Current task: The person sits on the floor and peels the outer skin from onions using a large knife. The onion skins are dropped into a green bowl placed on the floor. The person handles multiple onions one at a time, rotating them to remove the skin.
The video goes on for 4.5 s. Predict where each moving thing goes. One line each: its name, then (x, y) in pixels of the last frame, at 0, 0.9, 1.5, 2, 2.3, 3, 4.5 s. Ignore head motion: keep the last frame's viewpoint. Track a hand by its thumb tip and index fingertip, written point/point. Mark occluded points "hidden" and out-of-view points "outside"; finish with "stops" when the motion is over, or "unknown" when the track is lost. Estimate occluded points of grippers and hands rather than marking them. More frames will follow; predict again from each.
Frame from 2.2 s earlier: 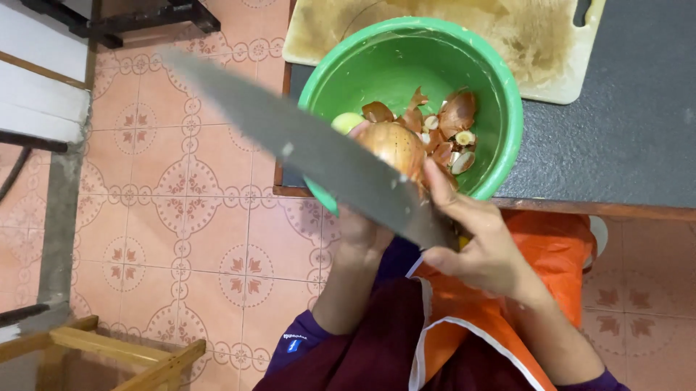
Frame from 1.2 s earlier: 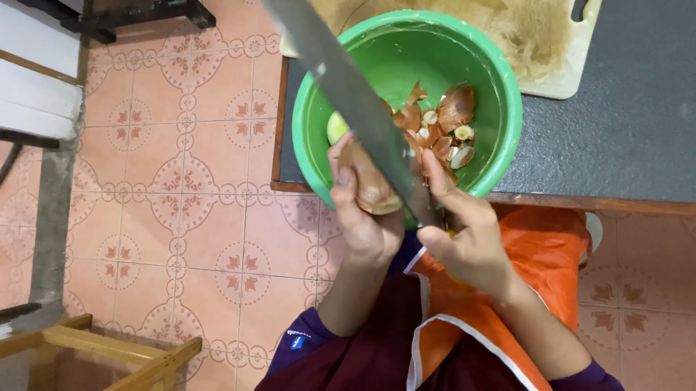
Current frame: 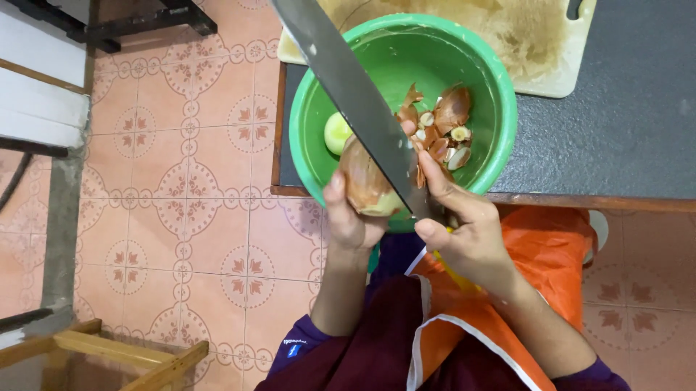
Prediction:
large knife with yellow handle: (370, 122) (316, 185) (370, 120) (303, 182) (303, 179) (333, 156) (303, 197)
large brown-skinned onion: (375, 177) (375, 163) (364, 184) (372, 165) (377, 165) (378, 160) (376, 166)
left hand: (331, 171)/(371, 127) (339, 171)/(357, 143) (338, 199)/(346, 133) (328, 174)/(352, 139) (343, 179)/(362, 159) (328, 168)/(360, 158) (364, 205)/(352, 145)
right hand: (415, 225)/(423, 156) (404, 247)/(418, 151) (419, 199)/(413, 182) (411, 264)/(413, 169) (402, 250)/(417, 164) (449, 233)/(422, 167) (413, 260)/(421, 175)

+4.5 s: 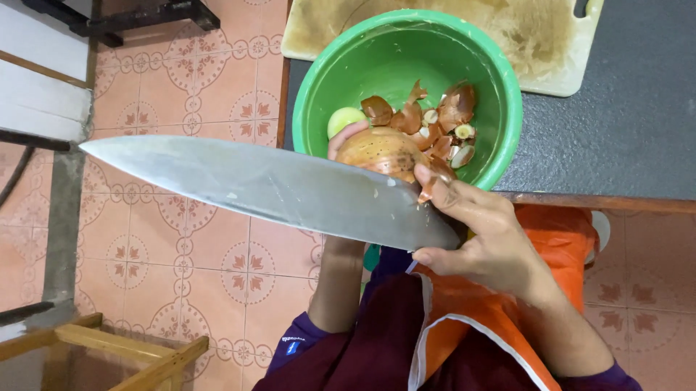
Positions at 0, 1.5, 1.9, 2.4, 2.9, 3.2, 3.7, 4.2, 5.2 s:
large knife with yellow handle: (304, 193) (388, 118) (331, 171) (373, 123) (420, 97) (343, 134) (324, 187) (435, 122) (446, 116)
large brown-skinned onion: (377, 163) (376, 182) (383, 165) (374, 178) (374, 158) (375, 149) (378, 157) (362, 178) (389, 156)
left hand: (365, 202)/(354, 142) (378, 209)/(366, 139) (366, 194)/(355, 134) (380, 211)/(354, 137) (349, 192)/(344, 122) (325, 158)/(363, 128) (346, 174)/(367, 120) (344, 210)/(353, 131) (345, 168)/(360, 116)
right hand: (414, 258)/(423, 173) (429, 225)/(428, 179) (420, 257)/(429, 153) (427, 233)/(424, 164) (465, 183)/(460, 178) (424, 222)/(432, 128) (409, 251)/(434, 165) (451, 231)/(449, 223) (463, 229)/(451, 235)

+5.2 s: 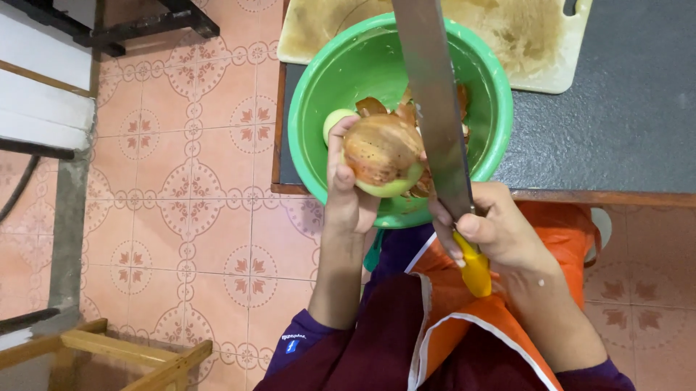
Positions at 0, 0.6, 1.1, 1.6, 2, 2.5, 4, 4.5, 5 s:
large knife with yellow handle: (437, 114) (491, 100) (380, 111) (310, 234) (313, 226) (396, 100) (288, 188) (449, 103) (306, 194)
large brown-skinned onion: (384, 155) (370, 183) (358, 148) (365, 161) (373, 165) (377, 177) (367, 162) (357, 178) (357, 170)
left hand: (341, 168)/(355, 117) (345, 203)/(364, 137) (324, 155)/(326, 120) (338, 193)/(349, 125) (339, 192)/(362, 125) (360, 200)/(363, 130) (347, 183)/(350, 139) (340, 198)/(342, 130) (332, 168)/(340, 137)
right hand: (455, 224)/(446, 231) (484, 155)/(469, 179) (421, 203)/(438, 140) (409, 277)/(412, 158) (412, 271)/(419, 163) (434, 218)/(446, 139) (389, 254)/(405, 166) (454, 185)/(445, 194) (401, 260)/(400, 166)

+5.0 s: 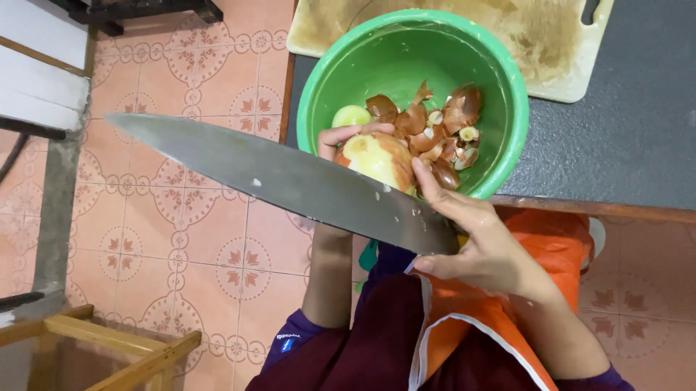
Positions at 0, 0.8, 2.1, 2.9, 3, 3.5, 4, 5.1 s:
large knife with yellow handle: (318, 190) (324, 146) (326, 168) (371, 130) (327, 160) (378, 108) (300, 164) (302, 193)
left hand: (350, 165)/(357, 133) (379, 197)/(349, 145) (390, 216)/(359, 145) (348, 194)/(345, 129) (341, 191)/(357, 146) (383, 211)/(347, 139) (372, 207)/(338, 127) (351, 163)/(362, 120)
right hand: (413, 262)/(415, 167) (403, 249)/(425, 169) (411, 264)/(418, 176) (424, 234)/(420, 172) (403, 245)/(421, 158) (416, 218)/(415, 156) (398, 262)/(418, 176) (404, 265)/(425, 166)

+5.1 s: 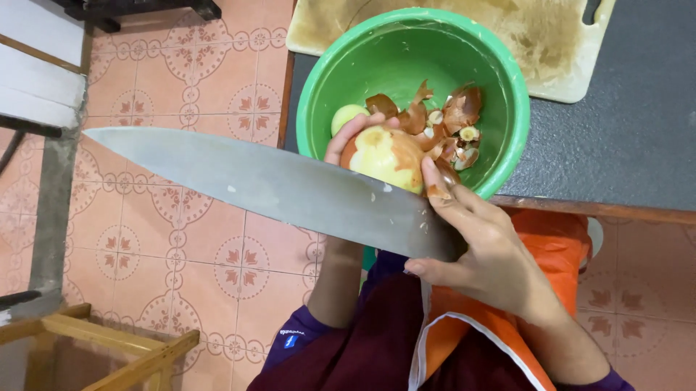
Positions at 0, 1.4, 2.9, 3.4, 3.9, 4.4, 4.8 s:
large knife with yellow handle: (304, 193) (344, 135) (321, 165) (300, 196) (434, 124) (354, 123) (313, 190)
large brown-skinned onion: (383, 164) (375, 191) (378, 159) (369, 171) (364, 191) (355, 154) (369, 151)
left hand: (354, 164)/(365, 120) (399, 227)/(360, 151) (357, 184)/(345, 119) (388, 221)/(337, 149) (388, 240)/(337, 156) (323, 160)/(329, 115) (339, 155)/(361, 137)
right hand: (407, 266)/(429, 167) (417, 257)/(414, 187) (405, 239)/(420, 162) (405, 270)/(416, 184) (450, 203)/(436, 213) (406, 208)/(438, 149) (389, 253)/(427, 169)

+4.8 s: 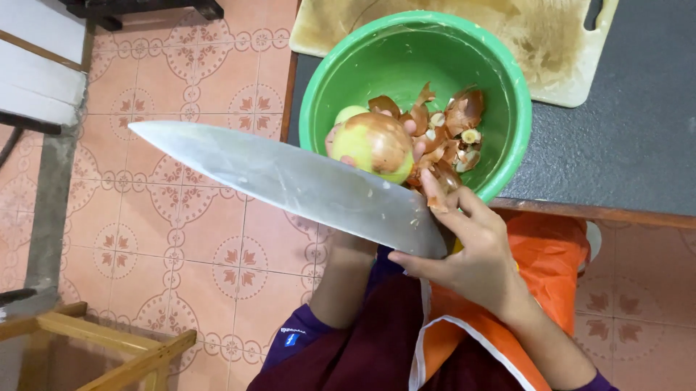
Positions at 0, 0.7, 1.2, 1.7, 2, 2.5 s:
large knife with yellow handle: (315, 190) (367, 118) (453, 104) (485, 90) (317, 191) (329, 131)
large brown-skinned onion: (372, 151) (371, 169) (370, 181) (367, 186) (363, 163) (360, 182)
left hand: (342, 155)/(365, 137) (362, 186)/(329, 122) (340, 195)/(359, 143) (330, 172)/(370, 146) (336, 160)/(353, 126) (342, 195)/(321, 141)
right hand: (391, 254)/(430, 170) (415, 232)/(431, 162) (453, 160)/(450, 159) (473, 147)/(487, 94) (394, 248)/(425, 140) (395, 230)/(411, 160)

